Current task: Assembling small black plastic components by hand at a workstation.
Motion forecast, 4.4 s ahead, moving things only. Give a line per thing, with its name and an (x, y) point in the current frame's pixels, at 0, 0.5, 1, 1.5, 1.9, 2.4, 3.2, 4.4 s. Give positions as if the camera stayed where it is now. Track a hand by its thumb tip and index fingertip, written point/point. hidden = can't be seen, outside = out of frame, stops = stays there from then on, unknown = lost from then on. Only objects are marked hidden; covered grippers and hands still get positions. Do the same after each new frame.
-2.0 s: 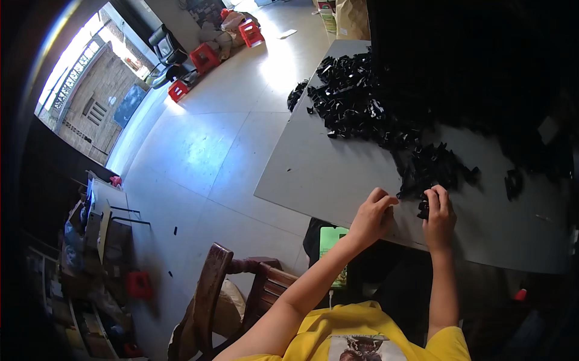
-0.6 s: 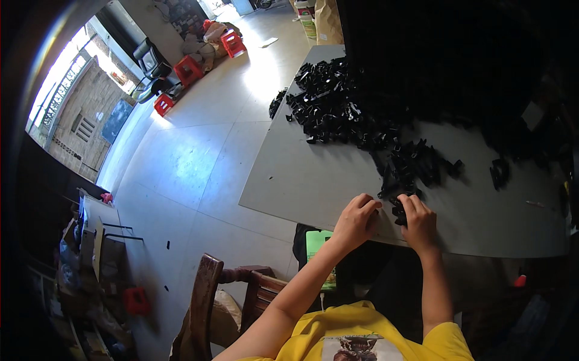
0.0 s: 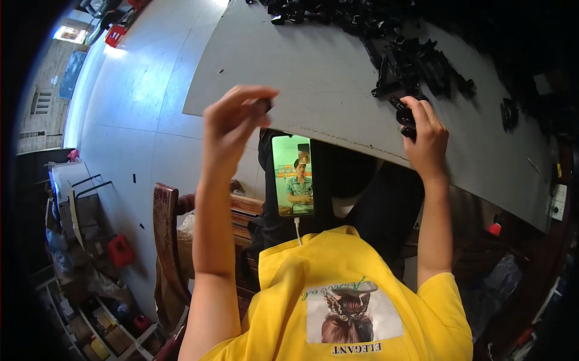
bunch of long black plastic parts: (405, 119) (420, 145) (381, 235) (372, 241) (374, 241) (378, 234) (364, 234) (365, 250)
small black plastic cap: (263, 106) (302, 231) (321, 222) (336, 227) (339, 227) (337, 224) (340, 237) (341, 242)
left hand: (264, 110)/(276, 94) (319, 232)/(327, 222) (330, 231)/(337, 205) (337, 236)/(347, 212) (334, 234)/(346, 212) (334, 232)/(346, 209) (338, 249)/(348, 214) (331, 246)/(347, 228)
right hand: (410, 125)/(405, 99) (409, 139)/(419, 131) (372, 224)/(373, 210) (378, 232)/(371, 212) (383, 230)/(374, 212) (378, 232)/(374, 206) (361, 244)/(363, 226) (376, 251)/(365, 232)

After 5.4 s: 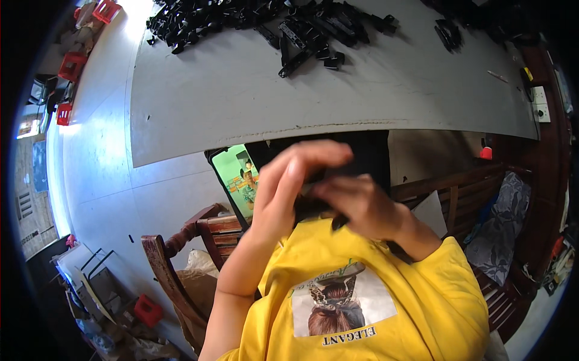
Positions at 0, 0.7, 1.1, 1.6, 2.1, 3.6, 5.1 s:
bunch of long black plastic parts: (324, 206) (312, 77) (322, 100) (334, 187) (325, 204) (315, 258) (280, 74)
left hand: (293, 157)/(334, 157) (303, 140)/(296, 135) (312, 228)/(304, 224) (297, 233)/(297, 224) (288, 226)/(284, 222) (267, 214)/(318, 208) (249, 152)/(258, 145)
right hand: (322, 210)/(315, 193) (323, 83)/(305, 57) (324, 100)/(314, 84) (323, 195)/(317, 180) (322, 210)/(312, 192) (313, 245)/(296, 242) (292, 86)/(287, 65)

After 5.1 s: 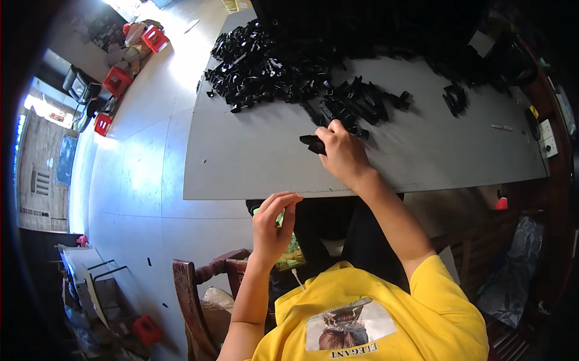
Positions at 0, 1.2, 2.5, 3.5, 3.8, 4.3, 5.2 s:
bunch of long black plastic parts: (316, 143) (370, 202) (353, 253) (343, 286) (332, 291) hidden hidden
small black plastic cap: hidden (363, 135) (363, 135) (363, 135) (363, 135) (363, 135) (332, 206)
left hand: (290, 204)/(297, 199) (335, 201)/(335, 196) (330, 260)/(328, 246) (298, 236)/(342, 249) (315, 237)/(351, 259) (358, 152)/(356, 142) (326, 218)/(322, 209)
right hand: (325, 154)/(322, 136) (379, 204)/(370, 186) (353, 253)/(347, 244) (352, 282)/(343, 273) (342, 278)/(342, 276) (380, 176)/(380, 167) (357, 220)/(360, 201)

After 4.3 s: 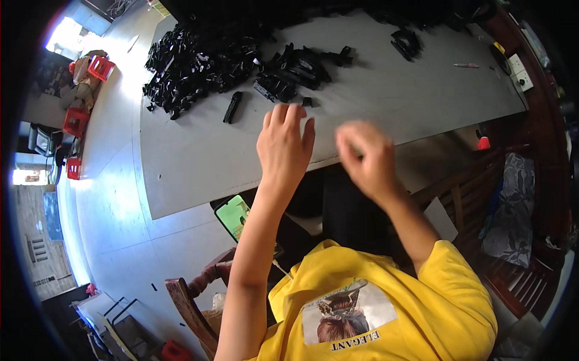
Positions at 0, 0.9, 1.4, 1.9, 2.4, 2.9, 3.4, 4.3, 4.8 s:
bunch of long black plastic parts: hidden (319, 193) (310, 209) (317, 245) (354, 107) (356, 113) (325, 169) (318, 233) (320, 269)
long black plastic part: hidden (343, 100) (343, 100) (343, 100) (346, 97) (349, 95) (294, 170) hidden hidden
small black plastic cap: (308, 102) (284, 191) (288, 208) hidden hidden hidden hidden hidden hidden
small black plastic cap: hidden hidden hidden hidden hidden (188, 132) (248, 198) hidden hidden
left hand: (308, 123)/(302, 114) (284, 205)/(276, 196) (287, 221)/(285, 211) (301, 228)/(330, 235) (188, 121)/(182, 110) (187, 131)/(184, 125) (253, 204)/(247, 186) (298, 237)/(303, 228) (287, 239)/(335, 246)
right hand: (338, 143)/(336, 134) (319, 198)/(315, 178) (319, 221)/(308, 203) (312, 250)/(309, 245) (345, 105)/(352, 97) (352, 113)/(352, 105) (318, 175)/(313, 156) (330, 235)/(314, 224) (333, 267)/(320, 264)

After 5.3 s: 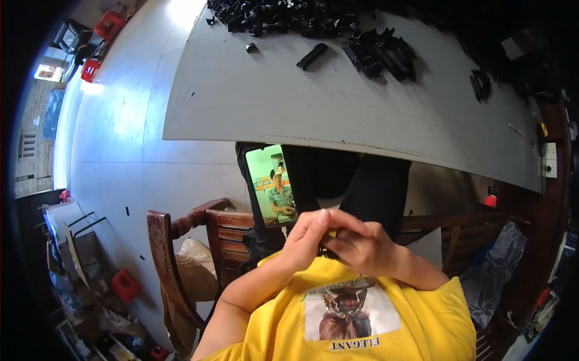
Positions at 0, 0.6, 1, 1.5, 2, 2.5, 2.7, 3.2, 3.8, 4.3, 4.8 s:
bunch of long black plastic parts: (329, 247) (351, 102) (343, 58) (389, 160) (380, 183) (381, 186) (365, 197) (345, 241) (397, 183) (407, 72) (435, 102)
small black plastic cap: (252, 48) (253, 48) (256, 58) (317, 149) (323, 166) (327, 170) (328, 178) hidden hidden hidden hidden
left hand: (322, 207)/(357, 231) (262, 46)/(252, 44) (256, 60)/(254, 50) (308, 164)/(302, 152) (319, 182)/(314, 171) (321, 184)/(320, 175) (320, 195)/(320, 183) (332, 200)/(356, 220) (353, 156)/(360, 143) (366, 80)/(367, 70) (351, 83)/(351, 76)
right hand: (334, 245)/(326, 237) (346, 95)/(343, 87) (350, 61)/(354, 53) (371, 159)/(388, 145) (361, 186)/(383, 175) (364, 189)/(381, 172) (352, 206)/(354, 182) (339, 235)/(336, 225) (380, 184)/(385, 175) (397, 67)/(407, 63) (418, 95)/(417, 90)

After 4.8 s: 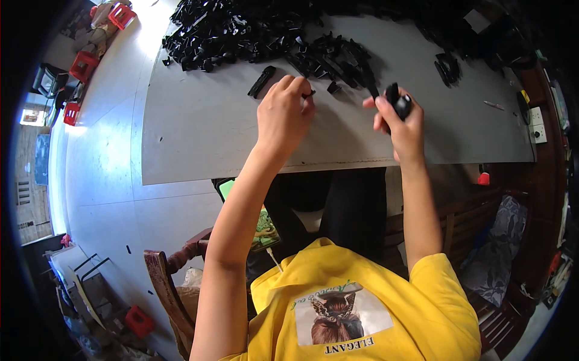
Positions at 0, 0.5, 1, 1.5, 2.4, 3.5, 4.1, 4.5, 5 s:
bunch of long black plastic parts: (396, 101) (381, 179) (346, 204) (336, 228) (331, 246) (321, 254) (316, 246) (319, 136) (266, 112)
long black plastic part: (261, 81) (261, 81) (261, 81) (261, 81) (261, 81) (261, 81) (261, 81) (261, 81) (284, 87)
small black plastic cap: (308, 94) (324, 238) (321, 250) (299, 236) (297, 244) hidden hidden hidden hidden
left hand: (307, 101)/(306, 93) (319, 245)/(321, 239) (320, 257)/(321, 251) (297, 245)/(299, 239) (297, 251)/(294, 252) (207, 229)/(299, 212) (260, 209)/(323, 214) (244, 139)/(253, 132) (214, 79)/(212, 65)
right hand: (377, 98)/(376, 93) (368, 185)/(361, 167) (340, 211)/(330, 200) (333, 230)/(328, 215) (334, 246)/(324, 234) (318, 255)/(306, 240) (314, 250)/(307, 235) (304, 144)/(301, 130) (264, 117)/(262, 102)

